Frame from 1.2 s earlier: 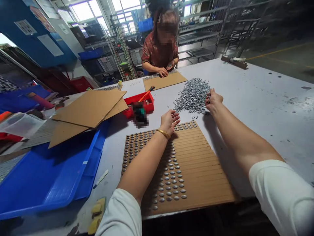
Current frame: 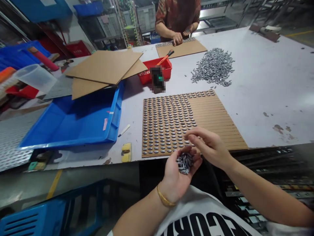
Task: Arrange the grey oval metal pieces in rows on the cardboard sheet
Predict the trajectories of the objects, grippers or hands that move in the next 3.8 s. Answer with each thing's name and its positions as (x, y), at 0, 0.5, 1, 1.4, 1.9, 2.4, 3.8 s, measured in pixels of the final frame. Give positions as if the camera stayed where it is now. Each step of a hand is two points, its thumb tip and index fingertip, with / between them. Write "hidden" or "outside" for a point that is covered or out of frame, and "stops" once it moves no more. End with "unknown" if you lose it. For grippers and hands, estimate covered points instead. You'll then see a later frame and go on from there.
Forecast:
handful of grey oval metal pieces: (184, 163) (177, 176) (176, 182) (177, 179) hidden hidden (177, 171)
grey oval metal piece: hidden (175, 162) (178, 166) (179, 164) (188, 159) (197, 153) (182, 148)
left hand: (181, 149)/(188, 148) (175, 160)/(181, 159) (179, 167)/(183, 169) (178, 162)/(182, 169) unknown
right hand: (190, 142)/(184, 142) (182, 167)/(175, 165) (185, 169)/(178, 167) (186, 167)/(179, 165) (181, 164)/(178, 163) (203, 159)/(196, 157) (188, 163)/(184, 162)

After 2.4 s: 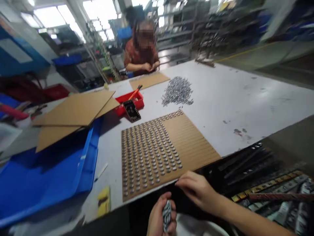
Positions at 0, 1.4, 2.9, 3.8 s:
handful of grey oval metal pieces: hidden (162, 211) (170, 212) (176, 209)
grey oval metal piece: (176, 184) (164, 179) stops
grey oval metal piece: hidden (167, 195) (169, 176) (169, 176)
grey oval metal piece: hidden hidden (169, 190) (175, 175)
right hand: (183, 188)/(176, 188) (170, 198)/(168, 197) (176, 195)/(169, 193) (184, 178)/(175, 177)

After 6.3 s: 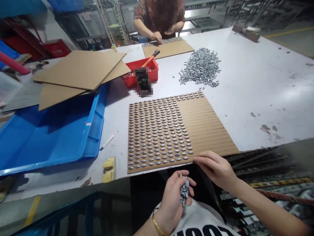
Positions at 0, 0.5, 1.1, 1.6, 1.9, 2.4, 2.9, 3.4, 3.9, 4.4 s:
handful of grey oval metal pieces: (184, 192) (183, 188) (182, 149) (174, 125) (161, 136) (152, 203) hidden hidden hidden hidden
grey oval metal piece: hidden hidden (190, 145) (196, 124) (200, 131) (204, 136) (208, 140) (197, 116) (180, 104) (180, 104)
left hand: (185, 177)/(188, 174) (185, 172)/(189, 171) (191, 140)/(188, 142) (174, 113)/(179, 116) (161, 124)/(166, 126) (162, 182)/(167, 191) (171, 176)/(170, 177) (170, 195)/(167, 194) (162, 190)/(164, 191) (167, 190)/(168, 179)
right hand: (203, 164)/(196, 161) (199, 161)/(191, 158) (197, 142)/(193, 144) (199, 119)/(195, 116) (201, 128)/(197, 125) (203, 135)/(201, 130) (208, 141)/(206, 136) (198, 117)/(195, 115) (182, 102)/(179, 103) (180, 100)/(178, 103)

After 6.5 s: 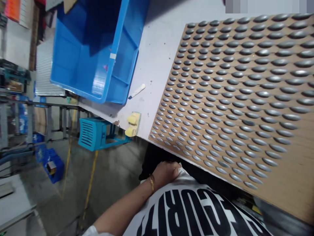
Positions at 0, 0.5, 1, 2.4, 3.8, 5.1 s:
handful of grey oval metal pieces: hidden hidden (156, 167) (226, 214) (223, 122) (183, 209)
left hand: (177, 169)/(181, 169) (175, 171)/(180, 171) (159, 163)/(165, 161) outside/(248, 226) (253, 97)/(243, 101) (196, 192)/(188, 187)

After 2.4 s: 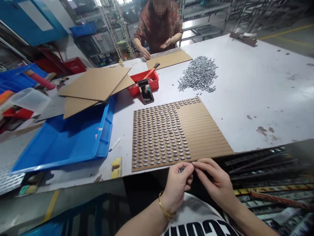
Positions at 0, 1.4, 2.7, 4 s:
handful of grey oval metal pieces: (182, 170) (160, 136) (165, 184) (136, 186)
left hand: (194, 165)/(193, 171) (162, 125)/(163, 127) (164, 166)/(163, 172) (138, 168)/(142, 176)
right hand: (200, 173)/(194, 167) (165, 78)/(166, 80) (194, 109)/(191, 108) (143, 175)/(142, 174)

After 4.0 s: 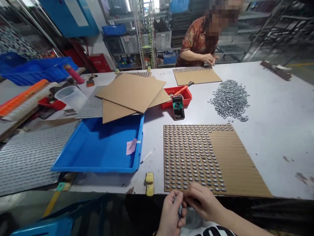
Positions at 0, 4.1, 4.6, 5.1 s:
grey oval metal piece: (184, 196) (210, 130) (210, 130) (212, 132)
right hand: (188, 200)/(184, 198) (212, 130)/(211, 131) (212, 130)/(210, 131) (213, 132)/(210, 132)

